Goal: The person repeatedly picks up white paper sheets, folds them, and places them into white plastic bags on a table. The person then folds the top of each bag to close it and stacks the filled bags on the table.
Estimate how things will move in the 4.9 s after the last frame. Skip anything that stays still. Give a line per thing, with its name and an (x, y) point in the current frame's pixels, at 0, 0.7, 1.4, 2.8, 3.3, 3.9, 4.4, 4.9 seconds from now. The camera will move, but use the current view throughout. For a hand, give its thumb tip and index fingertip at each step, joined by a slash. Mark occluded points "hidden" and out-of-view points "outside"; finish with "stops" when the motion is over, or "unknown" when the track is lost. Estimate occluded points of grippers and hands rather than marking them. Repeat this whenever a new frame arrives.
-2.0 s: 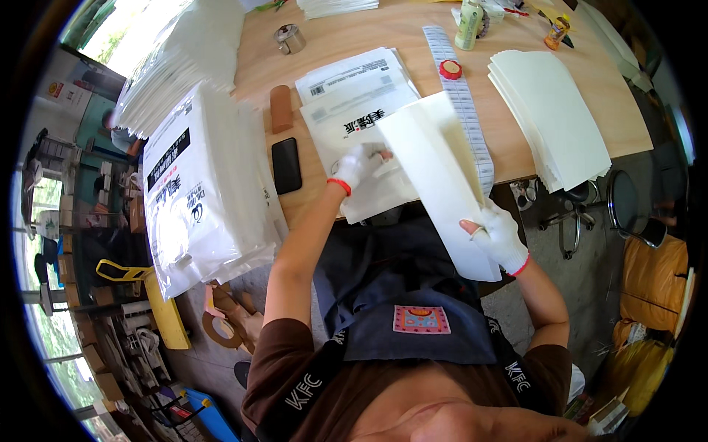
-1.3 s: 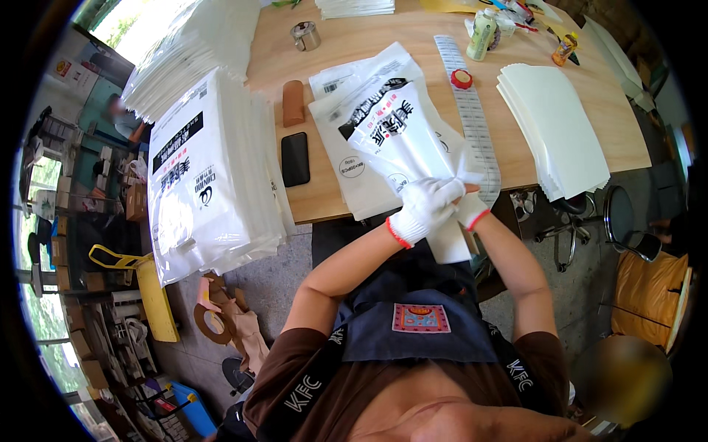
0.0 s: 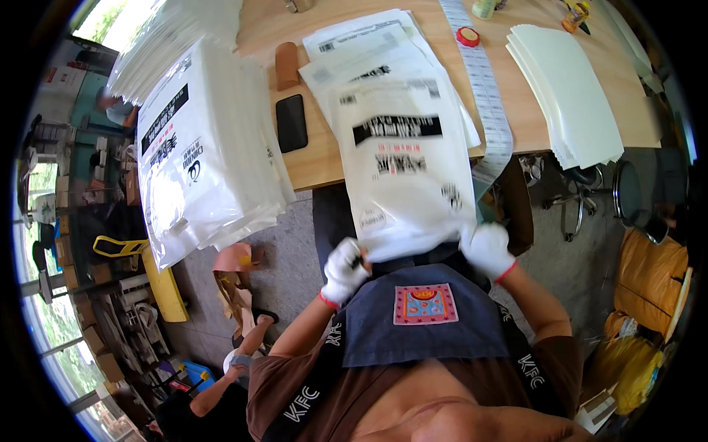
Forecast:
white paper sheets: (570, 93) (570, 93) (570, 93) (570, 93) (570, 93) (570, 93) (572, 95) (563, 127)
printed white plastic bag: (404, 166) (395, 138) (393, 138) (395, 154) (301, 127) (178, 149) stops
left hand: (367, 256)/(360, 257) (464, 193)/(458, 182) (444, 195)/(447, 183) (353, 228)/(360, 223) (245, 241)/(233, 217) (214, 252)/(215, 243) (400, 182)/(403, 174) (524, 145)/(533, 155)
right hand: (466, 239)/(473, 239) (497, 194)/(498, 188) (519, 196)/(522, 193) (410, 121)/(416, 122) (377, 184)/(365, 183) (311, 153)/(315, 167) (580, 165)/(583, 155) (539, 197)/(545, 183)

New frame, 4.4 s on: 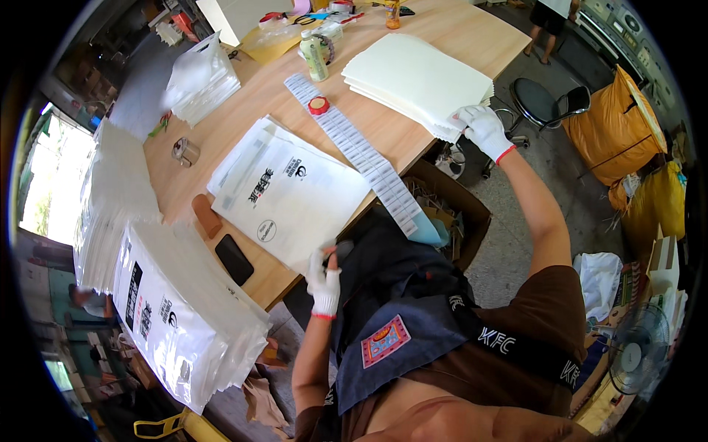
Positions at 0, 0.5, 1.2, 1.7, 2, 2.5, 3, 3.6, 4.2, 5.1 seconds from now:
white paper sheets: (420, 80) (425, 113) (410, 151) (362, 186) (327, 204) (334, 192) (370, 262) (376, 309) hidden hidden
printed white plastic bag: (290, 199) (290, 199) (290, 199) (280, 204) (264, 192) (286, 183) (305, 217) (322, 235) (321, 230) (314, 221)
left hand: (333, 255)/(332, 248) (402, 156)/(417, 156) (428, 231)/(409, 186) (293, 211)/(294, 209) (265, 185)/(258, 181) (371, 202)/(381, 190) (358, 287)/(356, 283) (337, 327)/(335, 327) (341, 329)/(337, 328) (408, 209)/(411, 206)
right hand: (463, 126)/(460, 117) (439, 184)/(434, 169) (416, 188)/(411, 189) (391, 212)/(386, 192) (370, 214)/(374, 202) (328, 202)/(327, 196) (397, 225)/(399, 213) (412, 249)/(420, 247) (416, 256)/(417, 250) (427, 212)/(429, 205)

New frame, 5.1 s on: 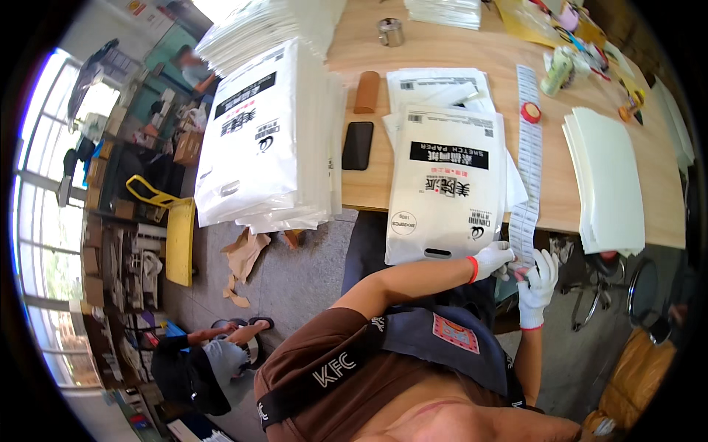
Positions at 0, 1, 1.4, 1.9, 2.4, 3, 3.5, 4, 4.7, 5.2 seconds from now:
white paper sheets: (608, 179) (608, 179) (608, 179) (608, 179) (608, 179) (608, 179) (610, 181) (589, 212) (553, 223) (516, 226)
printed white plastic bag: (446, 186) (446, 196) (438, 217) (439, 214) (413, 182) (254, 128) stops
printed white plastic bag: (442, 97) (442, 97) (442, 97) (442, 97) (442, 97) (442, 97) (442, 97) (442, 97) (442, 97) (449, 158)
left hand: (513, 255)/(516, 255) (402, 250)/(404, 246) (395, 282)/(399, 273) (393, 276)/(395, 271) (356, 242)/(353, 236) (215, 207)/(217, 195) (383, 241)/(389, 234) (540, 224)/(545, 233) (509, 290)/(531, 252) (457, 192)/(454, 187)
right hand: (523, 274)/(530, 272) (451, 191)/(446, 189) (418, 150)/(415, 151) (432, 154)/(437, 143) (447, 247)/(438, 243) (320, 151)/(325, 171) (595, 245)/(600, 238) (565, 265)/(570, 269) (534, 251)/(535, 243) (523, 257)/(524, 244)

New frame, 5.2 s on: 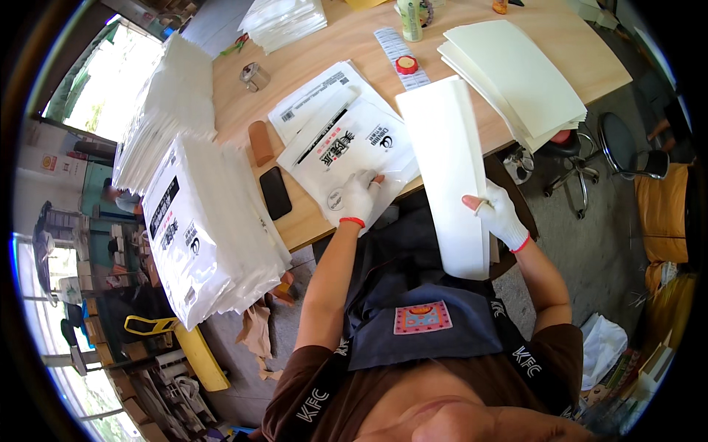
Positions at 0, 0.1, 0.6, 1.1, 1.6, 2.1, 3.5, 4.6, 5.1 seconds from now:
white paper sheets: (449, 175) (433, 174) (418, 210) (411, 194) (398, 237) hidden hidden hidden hidden
printed white plastic bag: (348, 157) (344, 158) (348, 166) (345, 140) (366, 162) (383, 224) (362, 180) (373, 199) (356, 200)
left hand: (378, 179)/(374, 176) (365, 167)/(365, 166) (407, 216)/(419, 209) (390, 191)/(391, 189) (347, 248)/(344, 243) (373, 325)/(367, 325) (460, 198)/(461, 199) (372, 274)/(374, 273) (343, 271)/(336, 253)
right hand: (465, 200)/(462, 186) (455, 207)/(456, 192) (420, 187)/(419, 186) (388, 209)/(387, 199) (440, 190)/(441, 181) (467, 291)/(476, 286) (487, 208)/(491, 204) (314, 152)/(317, 152) (389, 172)/(401, 169)

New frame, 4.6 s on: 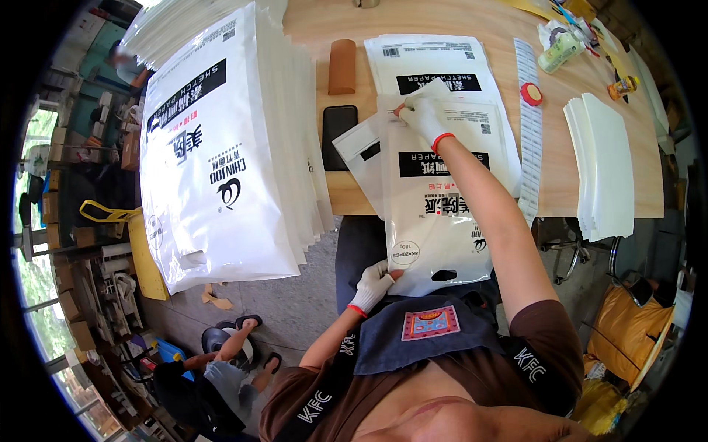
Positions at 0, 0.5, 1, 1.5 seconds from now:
printed white plastic bag: (437, 197) (439, 200) (320, 141) (206, 143)
left hand: (400, 271)/(399, 267) (391, 269)/(386, 243) (249, 306)/(211, 284) (213, 273)/(207, 264)
right hand: (399, 112)/(400, 113) (478, 187)/(485, 187) (414, 210)/(401, 209) (361, 134)/(361, 133)

